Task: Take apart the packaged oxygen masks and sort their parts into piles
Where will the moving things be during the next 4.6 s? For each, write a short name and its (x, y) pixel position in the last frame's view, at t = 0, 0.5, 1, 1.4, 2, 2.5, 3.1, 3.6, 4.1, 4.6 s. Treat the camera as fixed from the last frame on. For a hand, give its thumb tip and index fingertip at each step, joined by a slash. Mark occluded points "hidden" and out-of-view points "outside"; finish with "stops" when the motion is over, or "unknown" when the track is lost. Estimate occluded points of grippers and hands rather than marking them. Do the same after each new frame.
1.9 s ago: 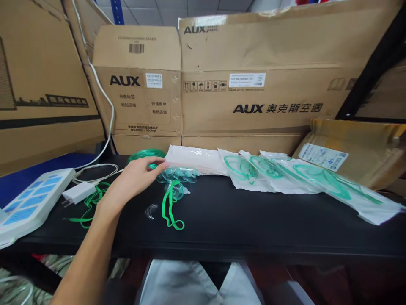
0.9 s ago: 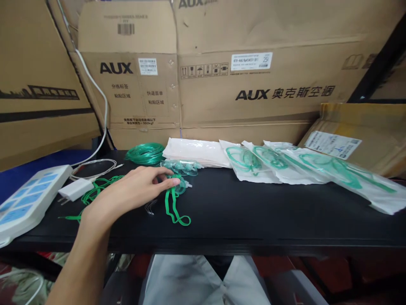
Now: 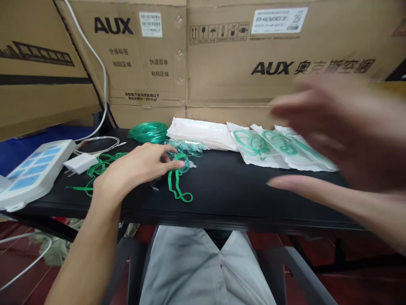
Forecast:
clear green oxygen mask: (181, 164) (213, 176) (229, 167) (228, 167) (245, 159) (237, 164) (234, 164) (249, 157) (238, 164) (238, 163)
green elastic strap: (176, 185) (196, 185) (196, 187) (218, 170) (210, 169) (206, 178) (220, 172) (223, 169) (222, 176) (222, 175)
left hand: (186, 162)/(179, 158) (209, 165)/(218, 162) (219, 165)/(220, 169) (218, 161)/(216, 167) (204, 153)/(201, 160) (221, 164)/(216, 169) (223, 165)/(224, 173) (221, 164)/(222, 173) (226, 167)/(229, 175) (225, 168)/(229, 175)

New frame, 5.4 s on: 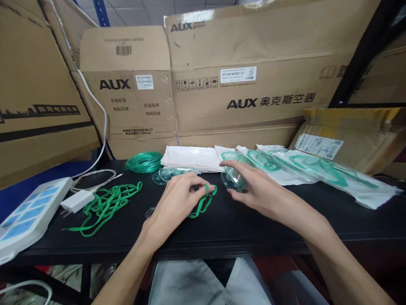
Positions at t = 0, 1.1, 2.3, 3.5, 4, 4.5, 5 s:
clear green oxygen mask: (234, 180) (216, 194) (210, 181) (212, 183) (212, 185) (215, 187) (217, 187)
small metal nose clip: hidden (208, 185) (207, 178) (210, 174) stops
left hand: (211, 185)/(213, 190) (215, 189)/(213, 196) (207, 180)/(211, 177) (212, 181)/(214, 185) stops
right hand: (231, 189)/(220, 164) (206, 210)/(199, 169) (214, 179)/(207, 165) (213, 178)/(204, 165) (213, 180)/(201, 169) (214, 179)/(202, 167) (216, 178)/(204, 167)

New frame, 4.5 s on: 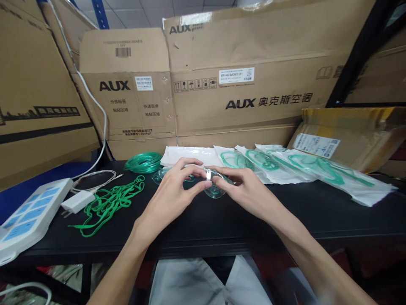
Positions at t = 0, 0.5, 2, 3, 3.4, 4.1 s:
clear green oxygen mask: (214, 186) (216, 186) (216, 183) (209, 202) (208, 202) (210, 191)
small metal nose clip: (209, 175) (211, 175) (204, 179) (199, 178) (169, 203) (155, 209)
left hand: (209, 182)/(208, 181) (211, 182)/(210, 182) (208, 187)/(212, 173) (202, 183)/(204, 175) (171, 207)/(167, 211) (160, 214)/(163, 201)
right hand: (212, 179)/(201, 166) (214, 178)/(203, 166) (211, 182)/(204, 175) (211, 208)/(205, 196) (212, 208)/(206, 198) (213, 194)/(204, 180)

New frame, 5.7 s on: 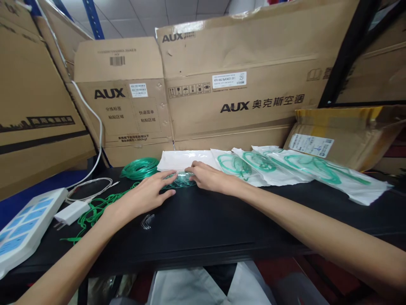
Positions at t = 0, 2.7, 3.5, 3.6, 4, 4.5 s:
white and clear packaging pouch: (330, 175) (241, 151) (188, 158) (188, 159) (191, 161) (196, 160)
coiled green oxygen tubing: (313, 169) (241, 149) (297, 133) (306, 131) (294, 141) (238, 206)
clear green oxygen mask with strap: hidden (257, 152) (300, 140) (306, 139) (284, 146) (226, 193)
left hand: (176, 190)/(179, 176) (189, 141)/(196, 159) (164, 149)/(159, 147) (167, 150)/(161, 143) (192, 165)/(190, 157) (194, 167)/(194, 163)
right hand: (191, 180)/(187, 177) (258, 157)/(252, 156) unknown

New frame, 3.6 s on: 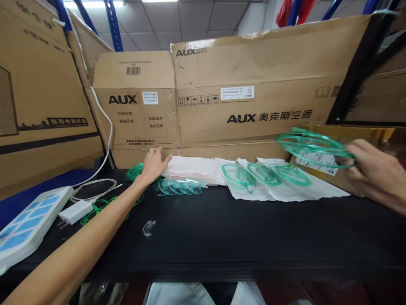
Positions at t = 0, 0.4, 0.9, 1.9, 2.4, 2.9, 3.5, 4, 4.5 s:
coiled green oxygen tubing: (313, 147) (302, 157) (242, 221) (219, 227) (219, 232) (217, 239) (217, 246) (219, 253) (220, 249)
clear green oxygen mask with strap: (314, 156) (291, 162) (230, 206) (211, 207) (210, 199) (218, 188) (202, 196) (193, 215) (193, 233)
left hand: (172, 156)/(167, 149) (196, 173)/(194, 165) (198, 176)/(198, 170) (206, 187)/(204, 181) (213, 260)/(212, 229) (220, 274)/(218, 259) (193, 190)/(185, 205) (185, 179)/(201, 221) (205, 219)/(198, 237)
right hand: (343, 161)/(348, 162) (330, 171)/(335, 175) (262, 215)/(260, 220) (230, 212)/(223, 210) (220, 208)/(222, 211) (219, 198)/(223, 206) (210, 210)/(211, 224) (205, 225)/(208, 228) (202, 231)/(204, 238)

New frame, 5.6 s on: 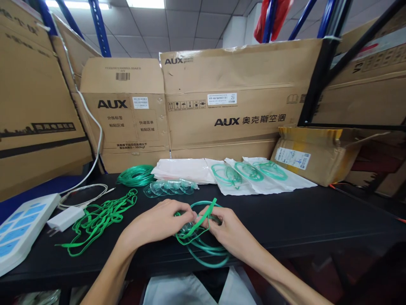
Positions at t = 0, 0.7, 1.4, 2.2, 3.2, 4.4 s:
coiled green oxygen tubing: (208, 236) (207, 236) (209, 233) (212, 228) (134, 154) (137, 172)
clear green oxygen mask with strap: (187, 225) (183, 223) (176, 203) stops
left hand: (193, 212)/(194, 226) (193, 212)/(192, 223) (189, 195)/(187, 202) (229, 257)/(224, 251) (140, 151)/(136, 150) (141, 176)/(137, 175)
right hand: (198, 220)/(195, 227) (200, 215)/(204, 230) (199, 207)/(199, 216) (219, 181)/(218, 185) (229, 174)/(232, 186) (220, 187)/(219, 197)

